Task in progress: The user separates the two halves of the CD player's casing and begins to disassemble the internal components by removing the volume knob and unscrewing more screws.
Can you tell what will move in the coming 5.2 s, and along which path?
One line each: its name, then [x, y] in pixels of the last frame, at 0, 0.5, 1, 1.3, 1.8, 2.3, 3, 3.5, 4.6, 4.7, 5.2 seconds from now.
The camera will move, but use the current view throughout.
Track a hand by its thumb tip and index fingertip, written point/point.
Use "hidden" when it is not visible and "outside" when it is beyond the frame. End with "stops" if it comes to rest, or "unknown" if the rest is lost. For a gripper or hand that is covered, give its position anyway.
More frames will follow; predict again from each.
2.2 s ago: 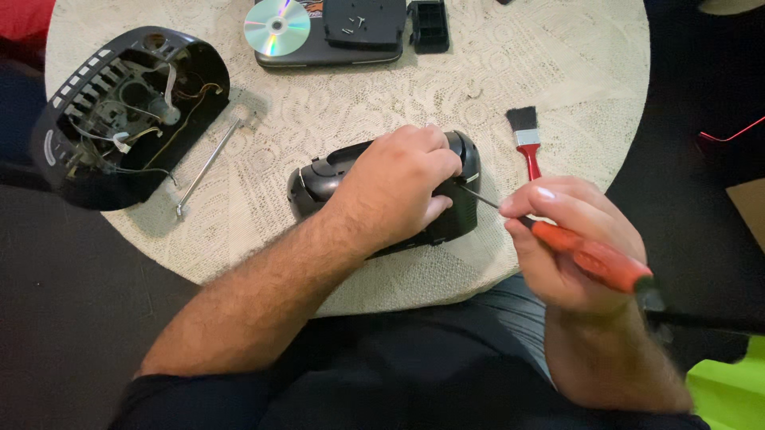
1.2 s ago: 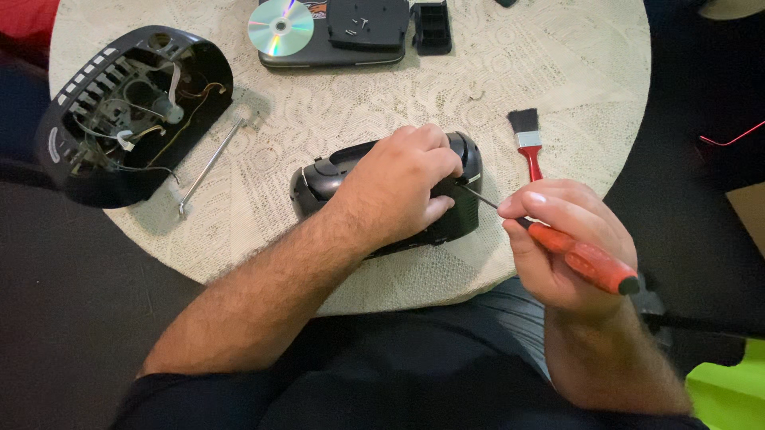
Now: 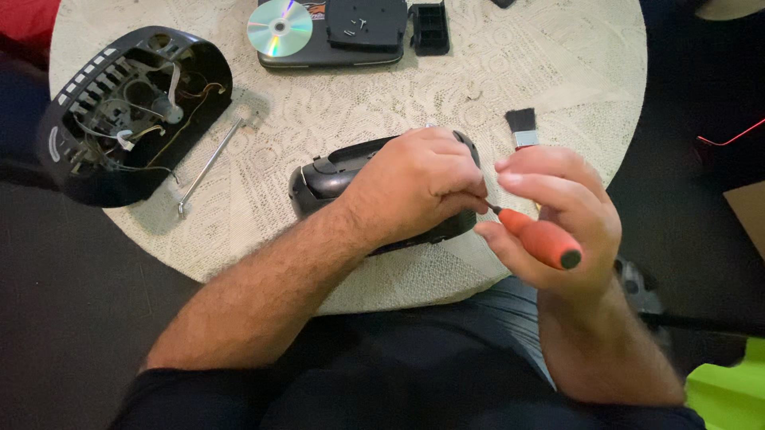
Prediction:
orange-handled screwdriver: [526, 228] [526, 220] [534, 216] [513, 228] [525, 212] [555, 231] [537, 245] [474, 299] [471, 228] [468, 230] [466, 246]
black CD player rear casing with wiring: [416, 235] [413, 236] [415, 237] [413, 236] [414, 237] [414, 234] [414, 233] [413, 235] [393, 239] stops
left hand: [495, 205]/[477, 196] [470, 193]/[493, 198] [486, 194]/[472, 189] [462, 194]/[482, 201] [474, 194]/[463, 187] [441, 214]/[441, 177] [443, 212]/[445, 159] [445, 210]/[444, 156] [431, 210]/[431, 162] [400, 180]/[394, 137] [360, 188]/[362, 142]
right hand: [480, 221]/[509, 184] [490, 202]/[509, 192] [479, 199]/[499, 191] [488, 213]/[485, 195] [475, 199]/[490, 188] [508, 208]/[531, 186] [498, 221]/[508, 210] [450, 338]/[459, 296] [448, 215]/[461, 168] [443, 219]/[455, 170] [441, 243]/[456, 184]

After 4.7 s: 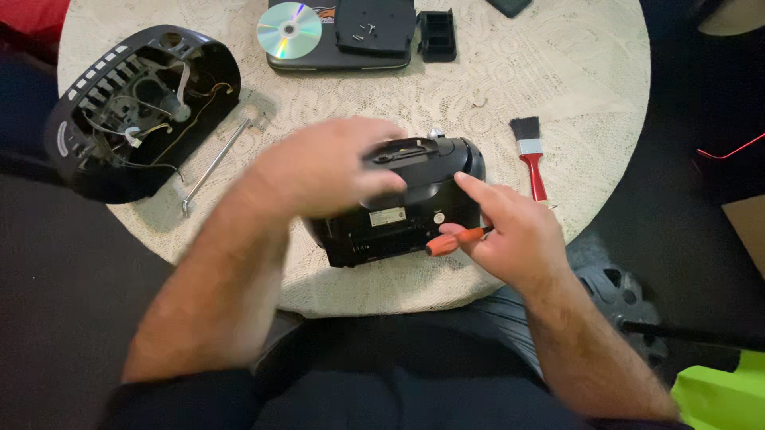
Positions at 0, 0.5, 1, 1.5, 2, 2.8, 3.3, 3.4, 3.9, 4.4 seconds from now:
orange-handled screwdriver: [472, 235] [469, 251] [477, 294] [487, 293] [482, 296] [495, 288] [497, 292] [499, 292] [510, 288] [519, 284]
black CD player top section with carry handle: [392, 173] [391, 174] [408, 208] [408, 212] [406, 212] [409, 205] [407, 205] [409, 203] [410, 205] [395, 184]
black CD player rear casing with wiring: [392, 236] [393, 239] [414, 272] [415, 274] [410, 273] [411, 267] [409, 266] [412, 266] [412, 269] [418, 263]
left hand: [406, 184]/[401, 141] [367, 191]/[368, 146] [370, 296]/[384, 187] [374, 285]/[379, 193] [357, 243]/[364, 216] [376, 221]/[351, 218] [373, 214]/[348, 209] [377, 214]/[350, 210] [375, 225]/[348, 209] [349, 198]/[327, 200]
right hand: [447, 224]/[460, 176] [444, 248]/[460, 189] [454, 278]/[478, 249] [456, 274]/[488, 253] [455, 269]/[472, 247] [476, 253]/[480, 251] [479, 255]/[478, 254] [483, 254]/[480, 245] [493, 250]/[478, 243] [488, 251]/[488, 242]

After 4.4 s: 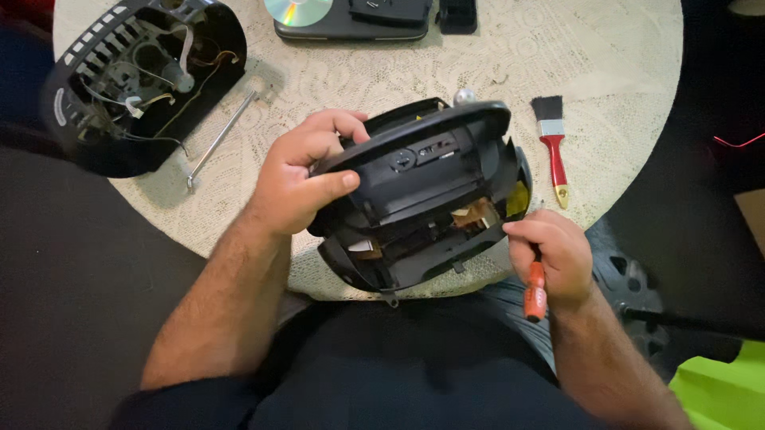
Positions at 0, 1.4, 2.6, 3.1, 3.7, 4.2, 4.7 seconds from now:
orange-handled screwdriver: [537, 272] [504, 238] [501, 229] [495, 231] [561, 263] [512, 240] [510, 230]
black CD player top section with carry handle: [412, 165] [378, 147] [387, 160] [393, 158] stops
black CD player rear casing with wiring: [430, 248] [420, 242] [417, 243] [417, 243] [430, 254] [418, 256] [415, 248]
left hand: [364, 179]/[340, 180] [332, 143]/[315, 160] [359, 193]/[341, 164] [418, 232]/[429, 144] [489, 227]/[500, 196] [485, 232]/[502, 199] [481, 227]/[500, 191]
right hand: [505, 237]/[505, 228] [511, 240]/[498, 221] [505, 241]/[495, 222] [510, 240]/[499, 228] [514, 246]/[530, 256] [496, 224]/[502, 233] [500, 216]/[503, 228]

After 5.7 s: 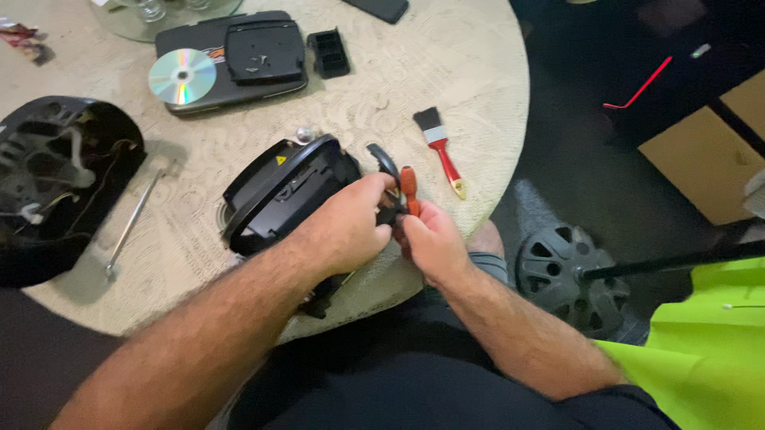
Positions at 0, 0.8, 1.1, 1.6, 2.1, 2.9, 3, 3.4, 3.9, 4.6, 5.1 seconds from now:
orange-handled screwdriver: [412, 205] [444, 219] [421, 216] [480, 182] [465, 184] [434, 155] [427, 158] [381, 158] stops
black CD player top section with carry handle: [290, 197] [290, 197] [290, 197] [290, 197] [290, 197] [280, 193] [280, 192] [291, 190] [255, 185] stops
black CD player rear casing with wiring: [344, 269] [352, 253] [352, 253] [352, 253] [352, 253] [352, 253] [352, 253] [354, 243] [350, 244] [324, 248] [333, 248]
left hand: [388, 225]/[392, 185] [412, 216]/[408, 231] [378, 212]/[361, 223] [237, 55]/[246, 64] [234, 48]/[231, 35] [257, 212]/[271, 205] [269, 248]/[274, 219] [274, 282]/[289, 222] [225, 208]/[239, 201] [184, 179]/[208, 187] [190, 178]/[210, 186]
right hand: [400, 218]/[400, 222] [427, 234]/[421, 238] [411, 235]/[405, 239] [464, 194]/[458, 197] [455, 196]/[451, 205] [431, 162]/[437, 157] [426, 166]/[429, 162] [413, 171]/[418, 171] [417, 173]/[413, 171] [314, 253]/[320, 252] [304, 245]/[333, 239]

